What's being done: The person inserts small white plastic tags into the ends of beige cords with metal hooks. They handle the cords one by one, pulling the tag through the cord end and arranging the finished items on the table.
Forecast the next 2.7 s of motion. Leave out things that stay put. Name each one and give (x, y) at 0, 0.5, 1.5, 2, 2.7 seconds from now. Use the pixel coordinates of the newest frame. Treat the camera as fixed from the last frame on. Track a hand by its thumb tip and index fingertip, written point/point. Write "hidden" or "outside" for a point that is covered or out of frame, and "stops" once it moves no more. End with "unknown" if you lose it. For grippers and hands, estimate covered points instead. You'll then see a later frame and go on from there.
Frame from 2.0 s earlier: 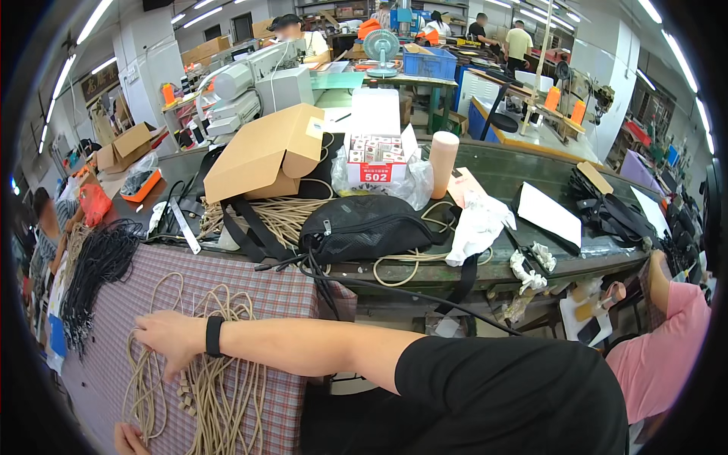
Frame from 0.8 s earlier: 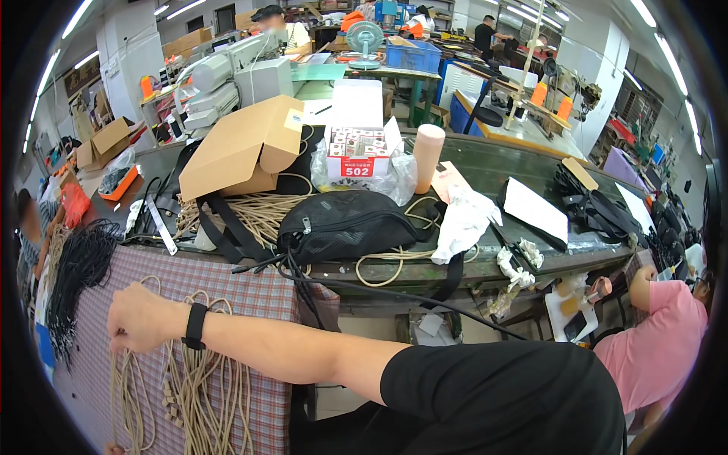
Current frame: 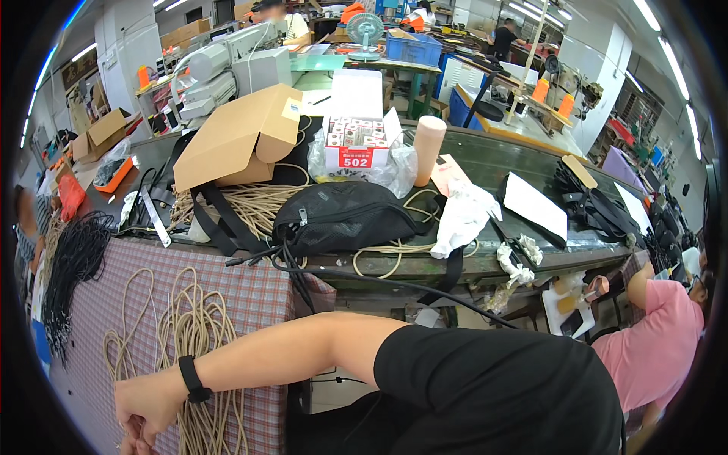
beige cord with metal hooks: (134, 423) (137, 425) (138, 396) (143, 403) (144, 405)
right hand: (155, 444)/(143, 436) (148, 440)/(141, 427) (140, 413)/(137, 410) (147, 419)/(143, 413) (147, 419)/(142, 414)

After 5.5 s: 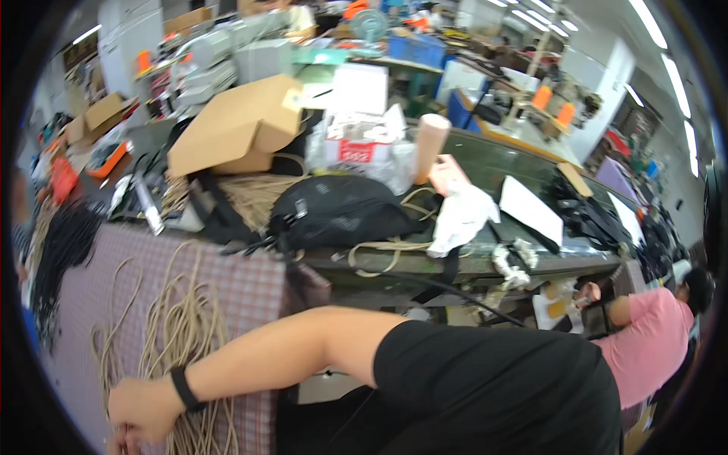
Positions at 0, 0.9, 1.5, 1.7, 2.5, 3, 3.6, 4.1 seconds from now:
beige cord with metal hooks: (123, 430) (141, 410) (172, 439) (175, 433) (174, 424) (174, 424) hidden hidden
beige cord with metal hooks: (113, 305) (113, 305) (113, 305) (113, 305) (113, 305) (113, 329) (142, 369) (142, 389)
left hand: (130, 438)/(125, 430) (139, 436)/(138, 430) outside outside (126, 428)/(116, 416) (111, 428)/(99, 418) (153, 436)/(143, 417) (154, 431)/(146, 414)
right hand: (138, 439)/(137, 427) (133, 424)/(133, 422) (175, 422)/(172, 412) (184, 416)/(178, 402) (135, 337)/(141, 328) (125, 347)/(108, 329) (141, 388)/(125, 391) (147, 385)/(139, 387)

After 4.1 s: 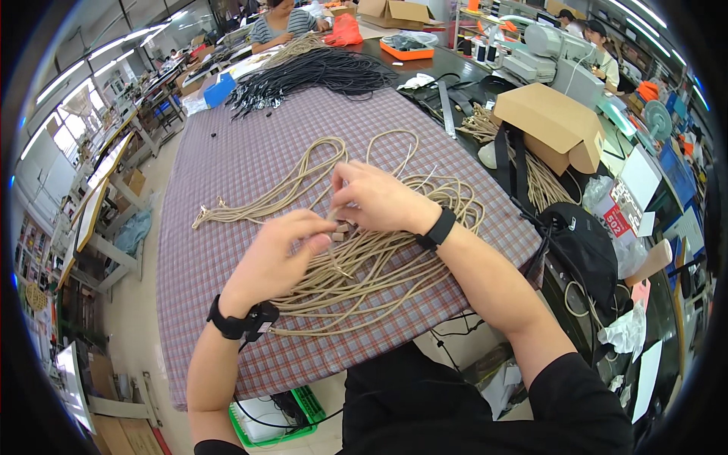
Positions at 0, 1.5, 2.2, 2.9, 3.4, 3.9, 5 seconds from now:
beige cord with metal hooks: (339, 212) (332, 199) (286, 200) (279, 198) hidden hidden (229, 240)
thin white plastic threading loop: (425, 179) (409, 175) (349, 162) hidden hidden (413, 172) (310, 208)
left hand: (319, 244)/(331, 228) (310, 211)/(315, 216) (285, 205)/(283, 204) (261, 204)/(261, 200) unknown
right hand: (346, 214)/(337, 209) (367, 204)/(376, 196) (362, 142)/(358, 142) (312, 174)/(312, 163) (288, 204)/(293, 192) (308, 195)/(319, 192) (330, 208)/(332, 205)

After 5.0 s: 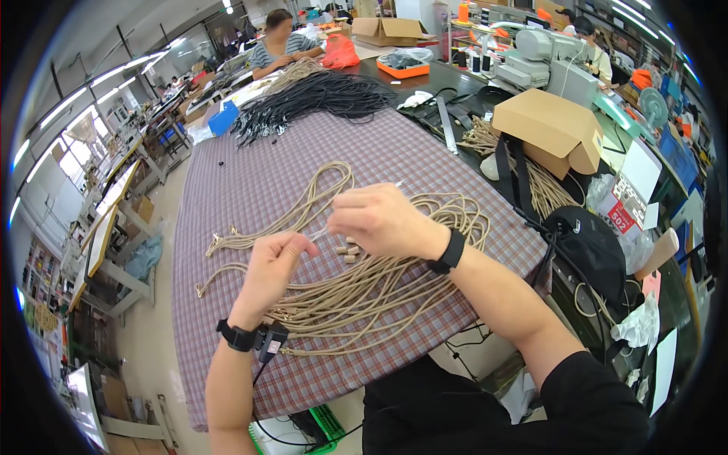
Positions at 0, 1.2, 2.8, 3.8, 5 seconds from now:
beige cord with metal hooks: (245, 267) (235, 260) (302, 242) (319, 244) (276, 187)
thin white plastic threading loop: (321, 233) (320, 231) (319, 222) (327, 235) (312, 157)
left hand: (305, 240)/(313, 249) (299, 240)/(302, 240) (297, 233)/(304, 237) (322, 246)/(326, 250) (260, 215)/(255, 233)
right hand: (340, 232)/(342, 230) (353, 208)/(354, 210) (335, 222)/(333, 212) (327, 256)/(335, 245) (313, 163)/(314, 161)

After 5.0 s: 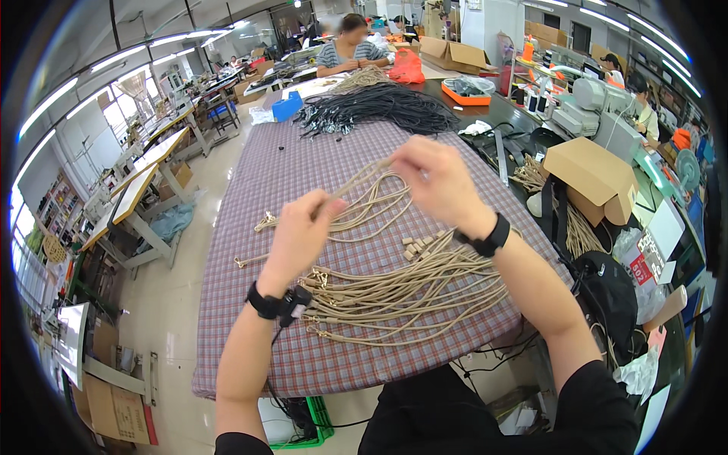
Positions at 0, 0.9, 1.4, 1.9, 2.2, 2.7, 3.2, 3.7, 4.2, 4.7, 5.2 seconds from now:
beige cord with metal hooks: (358, 179) (352, 204) (344, 217) (341, 215) (345, 212) (358, 251) (343, 256) (354, 256) (337, 263) (318, 269) (366, 263)
thin white plastic threading loop: (398, 159) (451, 173) (445, 190) (442, 186) (442, 185) (374, 255) (435, 232) (431, 219) (428, 207) (355, 270) (409, 206)
small beige cylindrical slider: hidden (438, 175) (426, 197) (425, 191) (426, 188) hidden hidden hidden hidden hidden hidden
left hand: (336, 200)/(325, 215) (252, 236)/(254, 237) (241, 243)/(245, 237) (248, 244)/(250, 245) (249, 248)/(250, 245) (349, 261)/(351, 235) (368, 281)/(368, 273) (354, 277)/(353, 269) unknown
right hand: (398, 165)/(400, 163) (447, 176)/(448, 174) (438, 193)/(436, 189) (439, 190)/(440, 189) (439, 189)/(439, 188) (391, 259)/(388, 258) (373, 284)/(381, 272) (374, 268)/(382, 264) (378, 240)/(382, 238) (373, 270)/(378, 266) (412, 228)/(413, 211)

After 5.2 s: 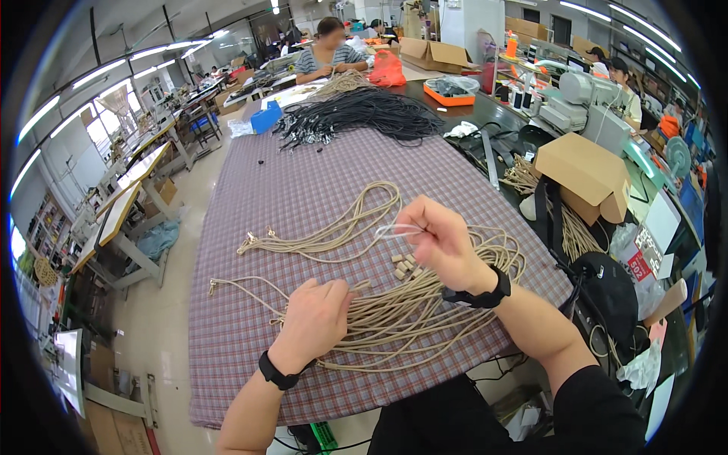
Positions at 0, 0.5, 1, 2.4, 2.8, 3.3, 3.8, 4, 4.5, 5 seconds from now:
beige cord with metal hooks: (353, 289) (346, 301) (368, 216) (357, 256) (370, 286) (370, 281) (371, 275) (336, 283) (344, 281) (328, 282)
thin white plastic threading loop: (395, 231) (356, 298) (456, 208) (475, 168) (388, 302) (372, 295) (390, 297) (345, 295) (343, 298) (334, 299)
left hand: (348, 298)/(343, 302) (344, 302)/(344, 300) (301, 262)/(294, 269) (319, 278)/(325, 266) (345, 292)/(349, 271) (348, 291)/(347, 283) (344, 288)/(342, 284) (314, 287)/(319, 289) (323, 289)/(326, 282) (318, 290)/(325, 289)
right hand: (399, 255)/(400, 235) (369, 299)/(368, 288) (444, 168)/(444, 177) (469, 158)/(477, 161) (372, 289)/(367, 282) (370, 288)/(368, 280) (368, 281)/(372, 274) (349, 283)/(353, 275) stops

